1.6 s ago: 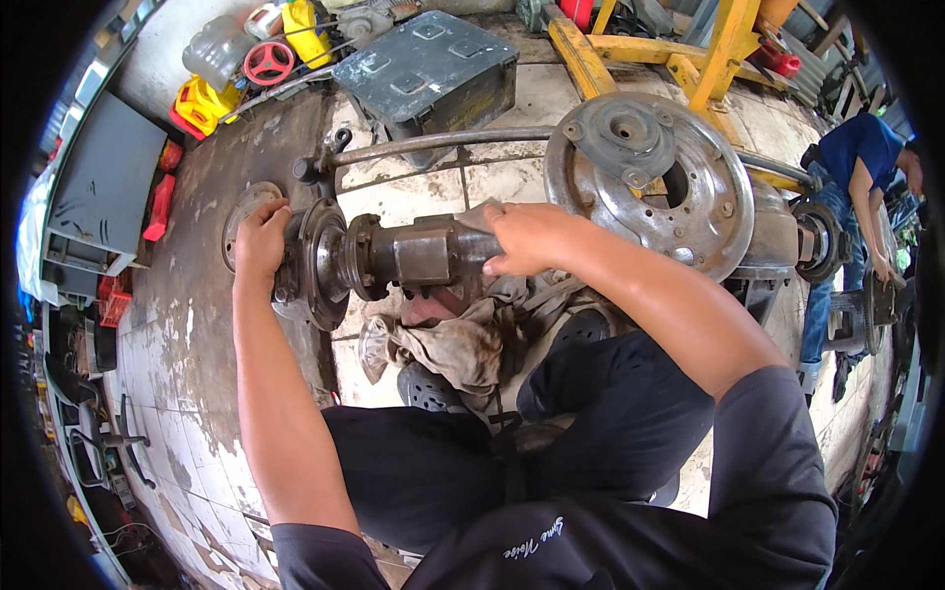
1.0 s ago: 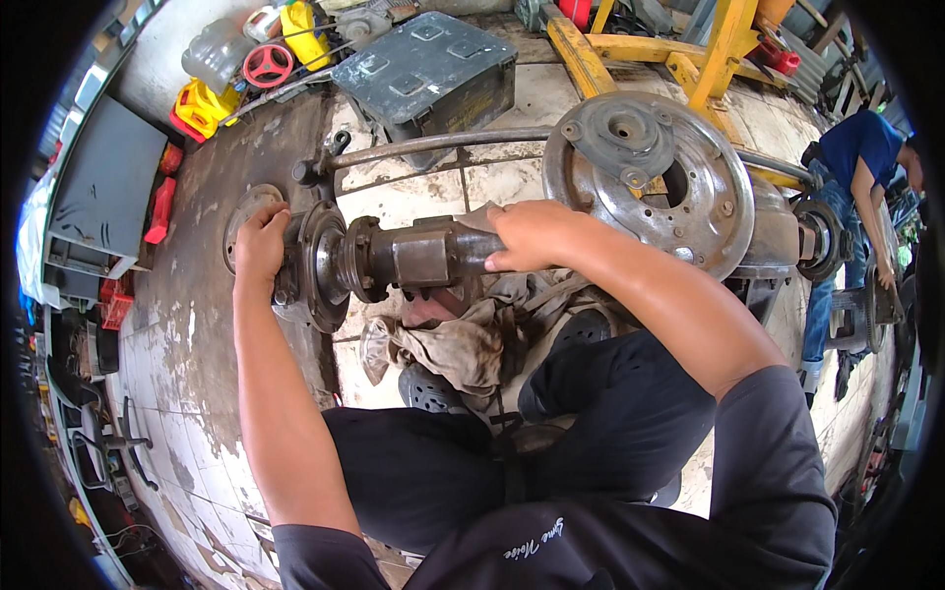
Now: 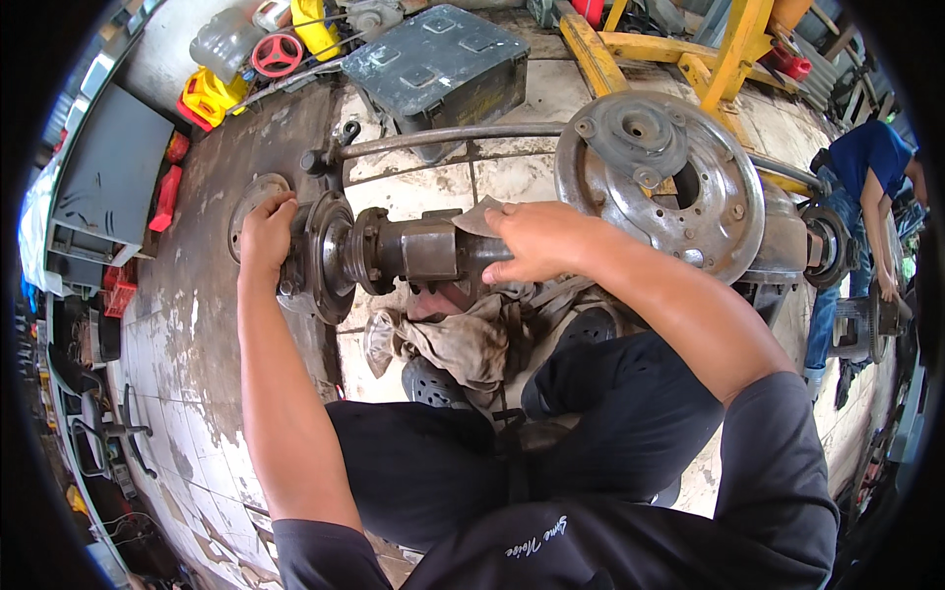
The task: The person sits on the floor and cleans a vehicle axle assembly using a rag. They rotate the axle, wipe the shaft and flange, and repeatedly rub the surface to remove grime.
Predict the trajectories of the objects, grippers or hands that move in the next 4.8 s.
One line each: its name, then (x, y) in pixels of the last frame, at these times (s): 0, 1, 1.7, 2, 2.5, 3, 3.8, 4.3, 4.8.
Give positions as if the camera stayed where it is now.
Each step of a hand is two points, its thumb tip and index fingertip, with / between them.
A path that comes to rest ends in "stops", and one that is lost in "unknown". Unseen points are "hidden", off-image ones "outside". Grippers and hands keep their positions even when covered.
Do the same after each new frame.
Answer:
right hand: (497, 278)/(500, 215) (503, 268)/(508, 215) (504, 260)/(506, 213) (504, 258)/(505, 213) (499, 256)/(510, 226) (499, 256)/(508, 225) (504, 257)/(505, 212) (499, 262)/(503, 209) (465, 275)/(497, 203)

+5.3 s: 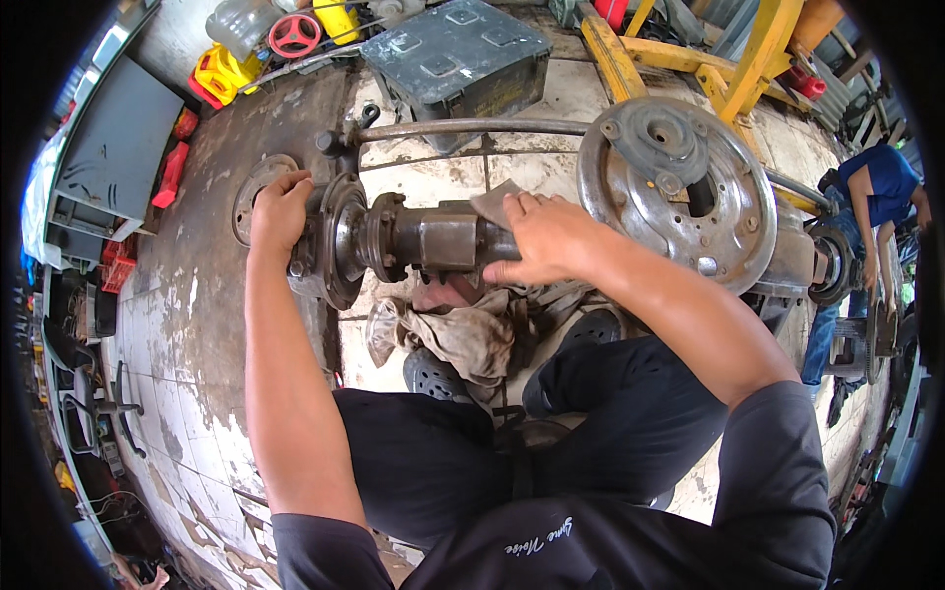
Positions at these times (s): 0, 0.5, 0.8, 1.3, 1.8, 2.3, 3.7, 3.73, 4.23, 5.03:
brown sandpaper piece: (496, 204) (520, 190) (509, 225) (467, 211) (435, 203) (429, 206) hidden hidden hidden hidden
right hand: (493, 273)/(519, 198) (528, 206)/(530, 197) (524, 271)/(517, 219) (468, 245)/(477, 215) (429, 224)/(444, 210) (418, 204)/(453, 212) (408, 243)/(445, 209) (408, 247)/(443, 211) (403, 253)/(440, 206) (414, 212)/(467, 196)

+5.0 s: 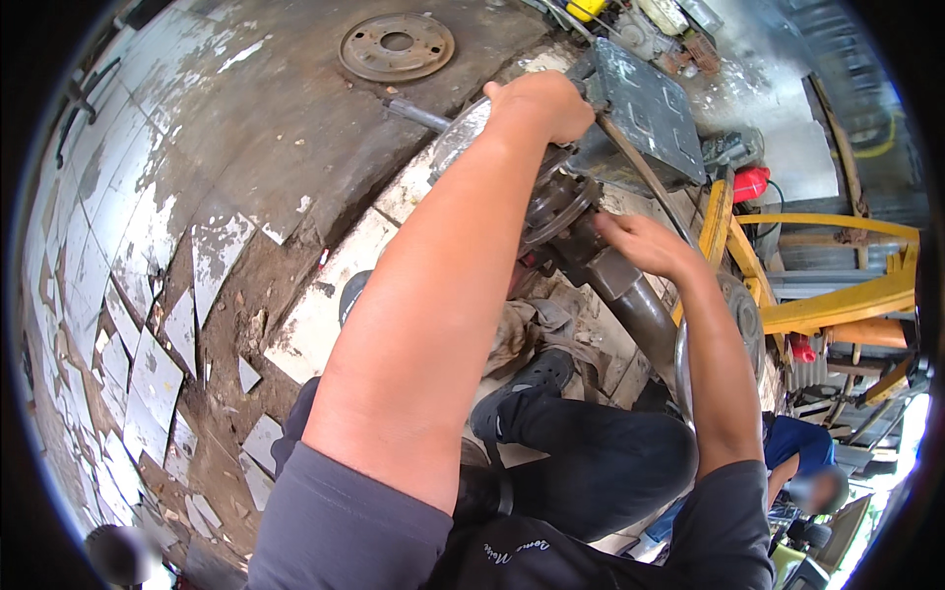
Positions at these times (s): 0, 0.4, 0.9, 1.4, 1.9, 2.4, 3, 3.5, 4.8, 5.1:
left hand: (576, 111)/(567, 109) (574, 111)/(566, 112) (581, 109)/(570, 112) (585, 108)/(565, 115) (593, 99)/(566, 107) (606, 93)/(564, 108) (604, 92)/(566, 106) (603, 94)/(569, 108) (600, 100)/(568, 106) (596, 98)/(568, 110)
right hand: (595, 215)/(608, 233) (613, 210)/(611, 228) (565, 193)/(573, 172) (566, 182)/(577, 176) (585, 156)/(582, 163) (588, 151)/(605, 154) (582, 201)/(574, 188) (589, 179)/(582, 165) (538, 208)/(568, 184) (535, 216)/(569, 187)

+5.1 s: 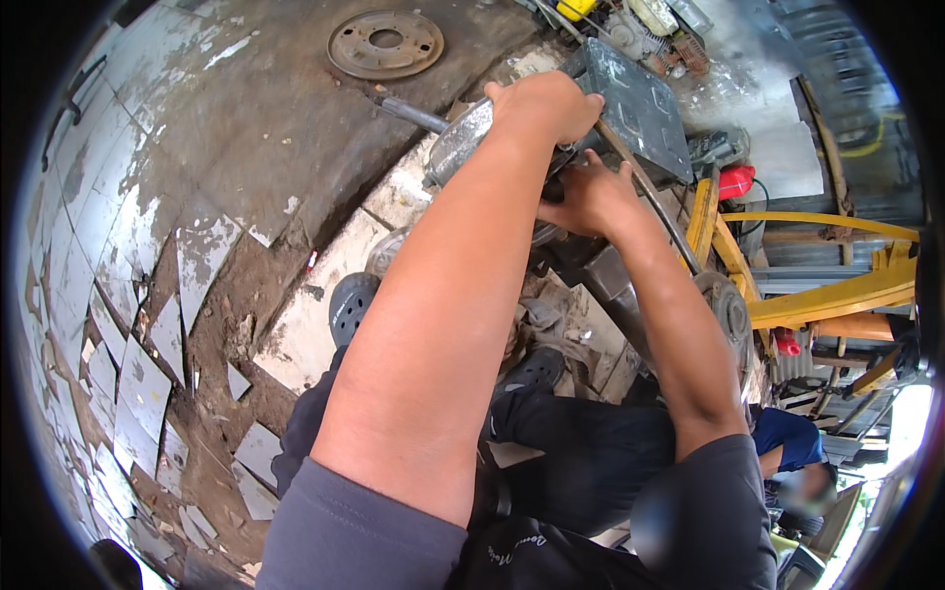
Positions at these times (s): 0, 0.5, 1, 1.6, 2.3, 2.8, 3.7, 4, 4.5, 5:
right hand: (531, 218)/(563, 189) (523, 226)/(556, 182) (529, 225)/(559, 192) (555, 196)/(563, 194) (523, 221)/(562, 181) (516, 235)/(560, 189) (496, 242)/(549, 190) (515, 235)/(569, 179) (506, 244)/(555, 194) (517, 232)/(561, 190)

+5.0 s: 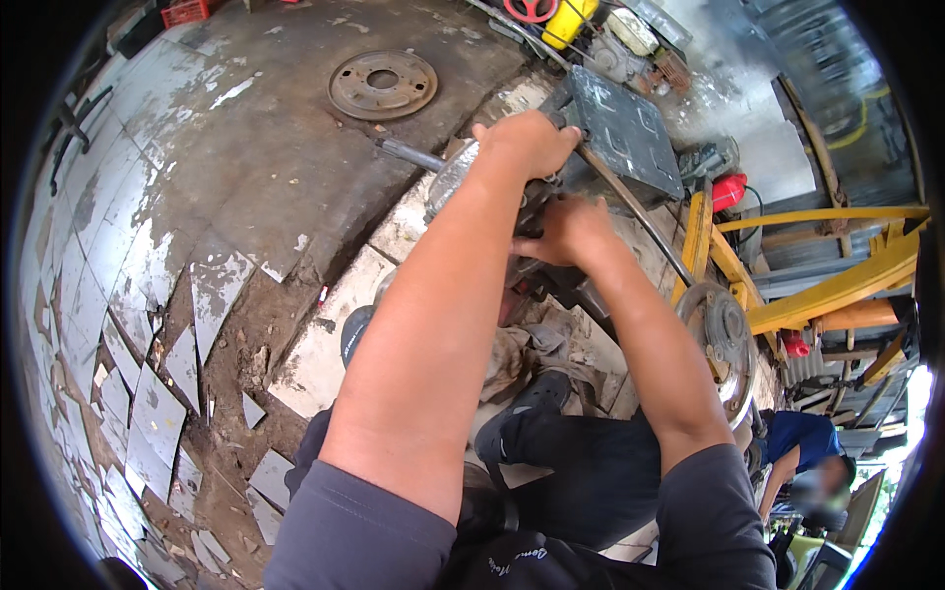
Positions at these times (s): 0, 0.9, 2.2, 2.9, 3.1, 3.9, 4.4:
left hand: (577, 135)/(552, 138) (574, 127)/(541, 137) (436, 93)/(460, 115) (497, 225)/(460, 175) (498, 202)/(458, 172) (504, 207)/(466, 186) (498, 206)/(457, 174)
right hand: (512, 259)/(551, 217) (517, 250)/(552, 225) (486, 261)/(522, 233) (497, 268)/(535, 235) (496, 256)/(536, 231) (528, 212)/(551, 225) (537, 200)/(538, 211)

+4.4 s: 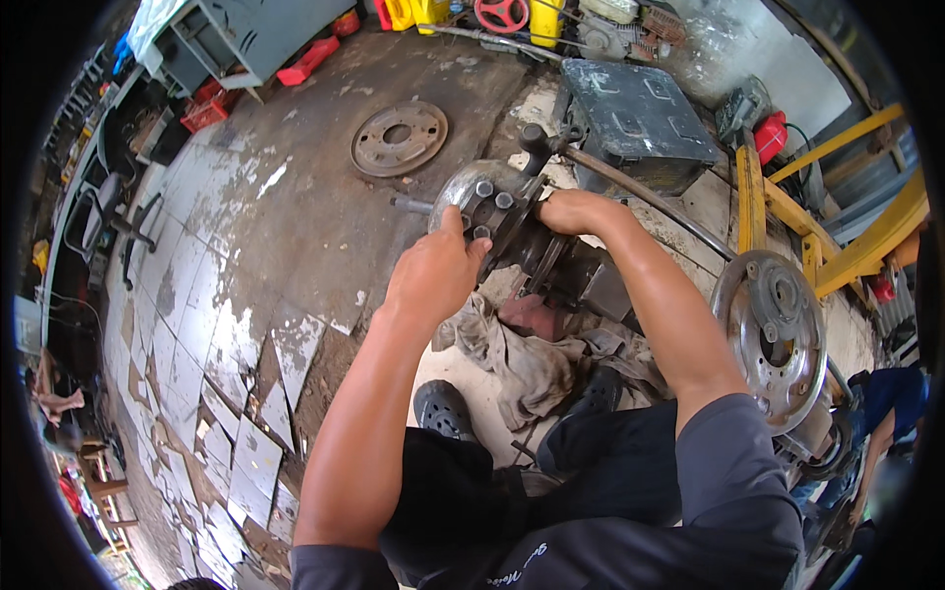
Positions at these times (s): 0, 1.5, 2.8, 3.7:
right hand: (541, 217)/(554, 225) (542, 216)/(558, 225) (528, 253)/(525, 255) (563, 207)/(566, 213)

